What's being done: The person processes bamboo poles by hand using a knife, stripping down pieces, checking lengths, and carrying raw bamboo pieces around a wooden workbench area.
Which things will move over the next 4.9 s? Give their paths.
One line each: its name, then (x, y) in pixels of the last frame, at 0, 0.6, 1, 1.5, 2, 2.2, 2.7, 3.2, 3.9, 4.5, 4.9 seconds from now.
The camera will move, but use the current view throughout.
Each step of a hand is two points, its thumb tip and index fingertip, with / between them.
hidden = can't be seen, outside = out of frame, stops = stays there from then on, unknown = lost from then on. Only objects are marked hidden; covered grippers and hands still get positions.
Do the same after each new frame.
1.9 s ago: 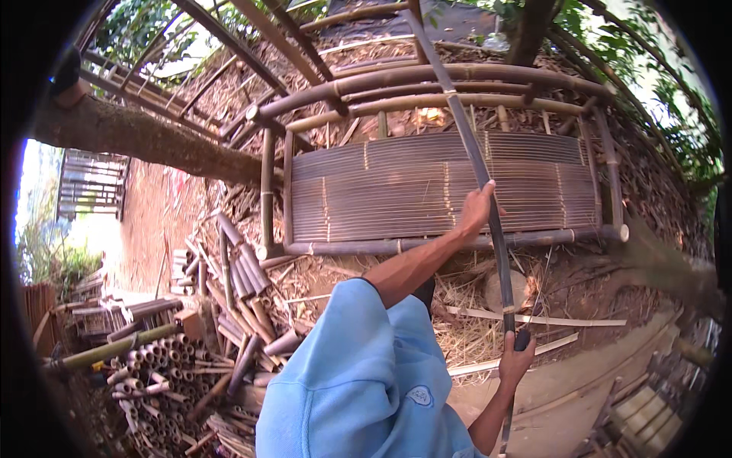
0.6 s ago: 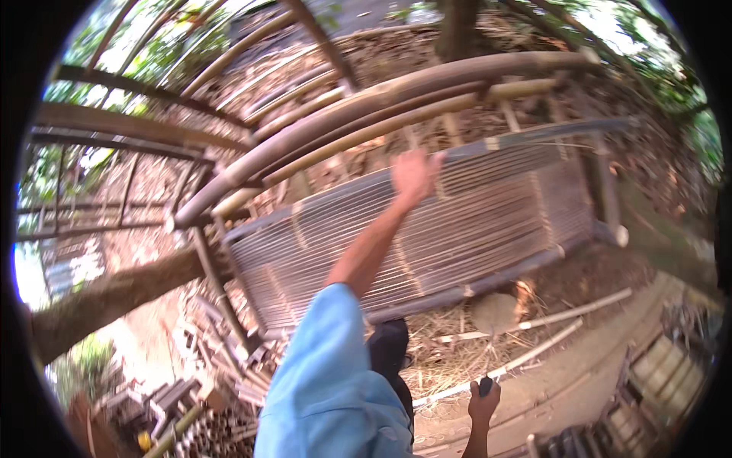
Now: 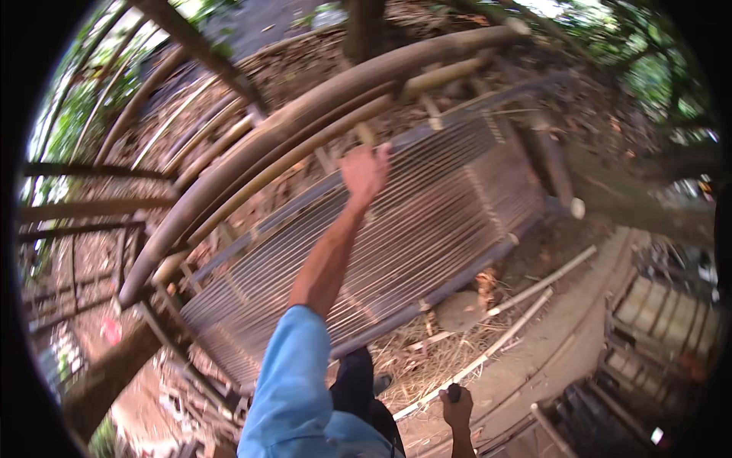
long knife with black handle: (453, 385) (445, 391) (438, 388) (425, 406) (419, 410) (427, 408) (439, 409) (531, 399) (569, 444) (461, 457) (429, 446)
narrow dark bamboo strip: (355, 175) (383, 157) (425, 142) stops
wide dark bamboo slat with pale inside: (515, 300) (515, 300) (515, 300) (515, 300) (515, 300) (480, 304) (513, 330) (544, 379) (596, 371) (598, 313) (614, 342)
left hand: (392, 146)/(375, 154) (388, 148)/(373, 151) (388, 159)/(367, 141) (418, 330)/(417, 325) (404, 335)/(407, 328) (407, 326)/(402, 312) (438, 363)/(434, 353) (453, 430)/(442, 420) (598, 403)/(615, 372) unknown
right hand: (440, 394)/(453, 390) (430, 401)/(441, 406) (423, 395)/(434, 397) (414, 406)/(414, 406) (402, 416)/(403, 415) (406, 416)/(408, 416) (431, 410)/(431, 409) (526, 397)/(520, 398) (542, 436)/(545, 442) outside (396, 452)/(398, 453)

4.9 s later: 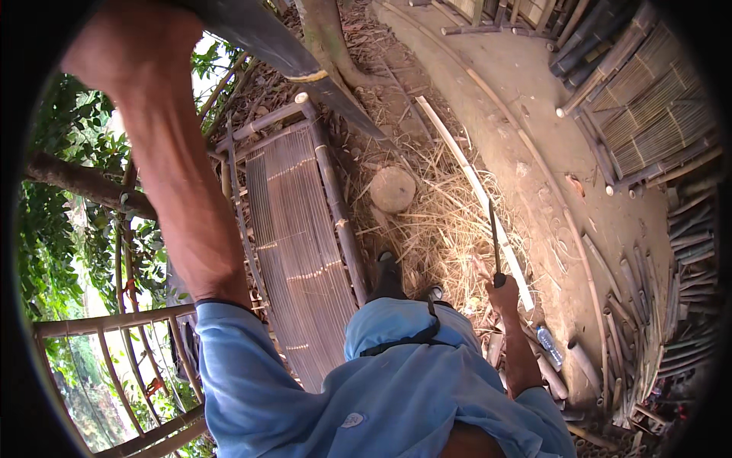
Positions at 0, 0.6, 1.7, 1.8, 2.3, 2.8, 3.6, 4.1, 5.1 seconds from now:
long knife with black handle: (495, 245) (478, 197) (269, 67) (273, 68) (351, 54) (485, 7) (448, 45) (419, 81) (538, 141)
wide dark bamboo slat with pale inside: (315, 82) (324, 51) (304, 93) (306, 93) (319, 99) (339, 65) (364, 58) (364, 66) (362, 43)
right hand: (486, 284)/(498, 283) (466, 212)/(477, 197) (431, 249)/(461, 157) (433, 248)/(463, 157) (462, 232)/(493, 154) (536, 149)/(552, 100) (473, 105)/(484, 91) (440, 124)/(446, 106) (535, 221)/(541, 204)

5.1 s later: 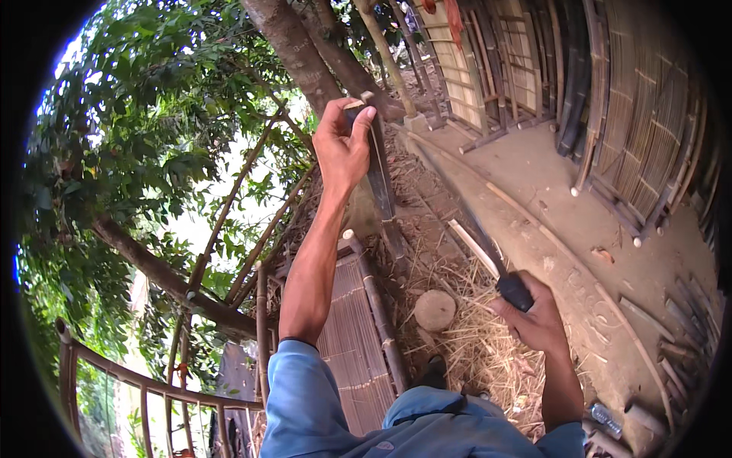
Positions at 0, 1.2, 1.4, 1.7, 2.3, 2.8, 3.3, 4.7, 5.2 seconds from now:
long knife with black handle: (485, 246) (499, 210) (505, 207) (514, 206) (505, 235) (453, 237) (439, 200) (457, 198) (385, 140)
wide dark bamboo slat with pale inside: (382, 189) (477, 226) (484, 226) (491, 227) (493, 211) (459, 186) (425, 178) hidden (367, 206)
left hand: (368, 111)/(356, 102) (481, 200)/(477, 179) (486, 198)/(484, 181) (496, 198)/(494, 182) (500, 152)/(489, 148) (461, 171)/(462, 164) (448, 131)/(445, 135) unknown
right hand: (492, 303)/(502, 290) (494, 301)/(520, 250) (499, 299)/(524, 248) (509, 297)/(534, 248) (498, 288)/(515, 263) (444, 256)/(450, 240) (443, 230)/(451, 219) (462, 260)/(471, 241) (379, 166)/(395, 165)

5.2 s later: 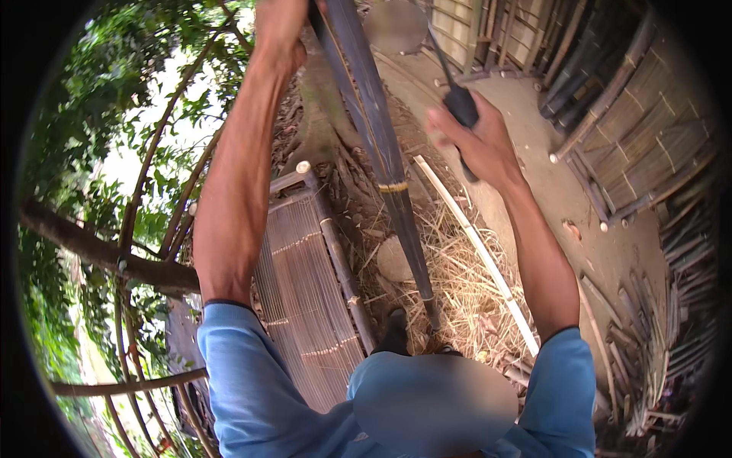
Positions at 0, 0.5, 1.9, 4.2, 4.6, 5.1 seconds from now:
long knife with black handle: (446, 71) (383, 48) hidden hidden (438, 185) (469, 182)
wide dark bamboo slat with pale inside: (387, 166) (382, 163) (378, 172) (425, 223) (414, 211) (374, 216)
left hand: outside outside/(349, 1) outside/(344, 2) (355, 136)/(362, 154) (374, 148)/(380, 174) (313, 174)/(325, 188)
right hand: (433, 111)/(445, 111) (350, 47)/(360, 42) (334, 72)/(362, 46) (424, 171)/(429, 168) (423, 178)/(431, 174) (459, 171)/(462, 176)

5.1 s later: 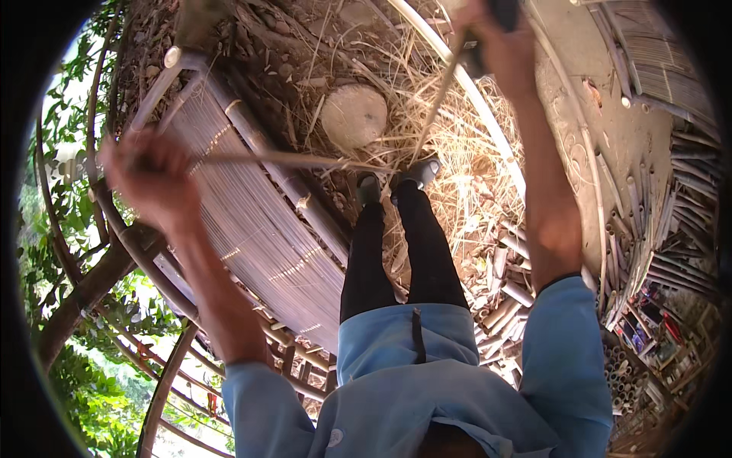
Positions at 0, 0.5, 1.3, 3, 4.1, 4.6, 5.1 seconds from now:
long knife with black handle: (494, 21) (399, 26) (510, 37) (436, 188) (444, 202) (460, 236) (513, 235)
wide dark bamboo slat with pale inside: (252, 158) (322, 84) (280, 184) hidden (433, 182) (408, 292) outside
left hand: (108, 140)/(142, 143) outside (95, 277)/(145, 244) unknown
right hand: outside/(472, 2) outside (517, 3)/(516, 7) (430, 200)/(434, 193) (447, 220)/(451, 210) (461, 253)/(464, 240) (503, 245)/(509, 240)

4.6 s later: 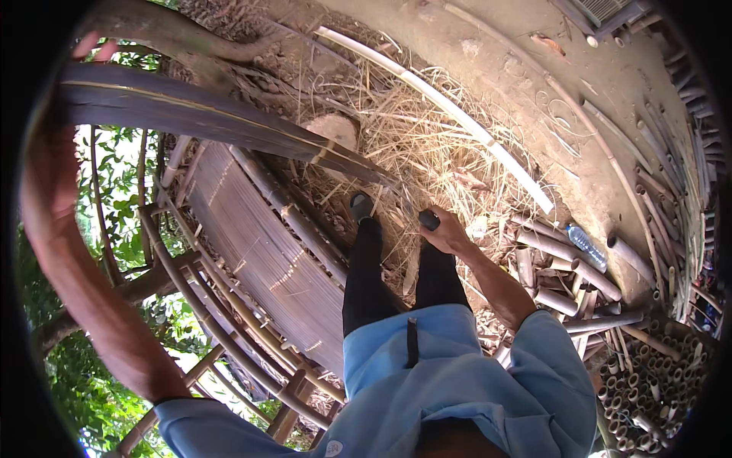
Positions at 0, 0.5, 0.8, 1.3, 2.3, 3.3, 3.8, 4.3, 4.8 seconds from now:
long knife with black handle: (419, 210) (483, 197) (421, 143) (289, 211) (260, 200) (291, 199) (305, 176) (308, 185) (315, 169)
wide dark bamboo slat with pale inside: (224, 144) (137, 186) (133, 228) (163, 297) (232, 303) (209, 293) (214, 275) (218, 281) (189, 267)
right hand: (423, 226)/(428, 214) (473, 209)/(485, 207) (418, 192)/(432, 172) (312, 242)/(311, 208) (287, 199)/(278, 186) (307, 210)/(306, 188) (320, 199)/(325, 175) (322, 205)/(326, 184) (325, 197)/(339, 182)

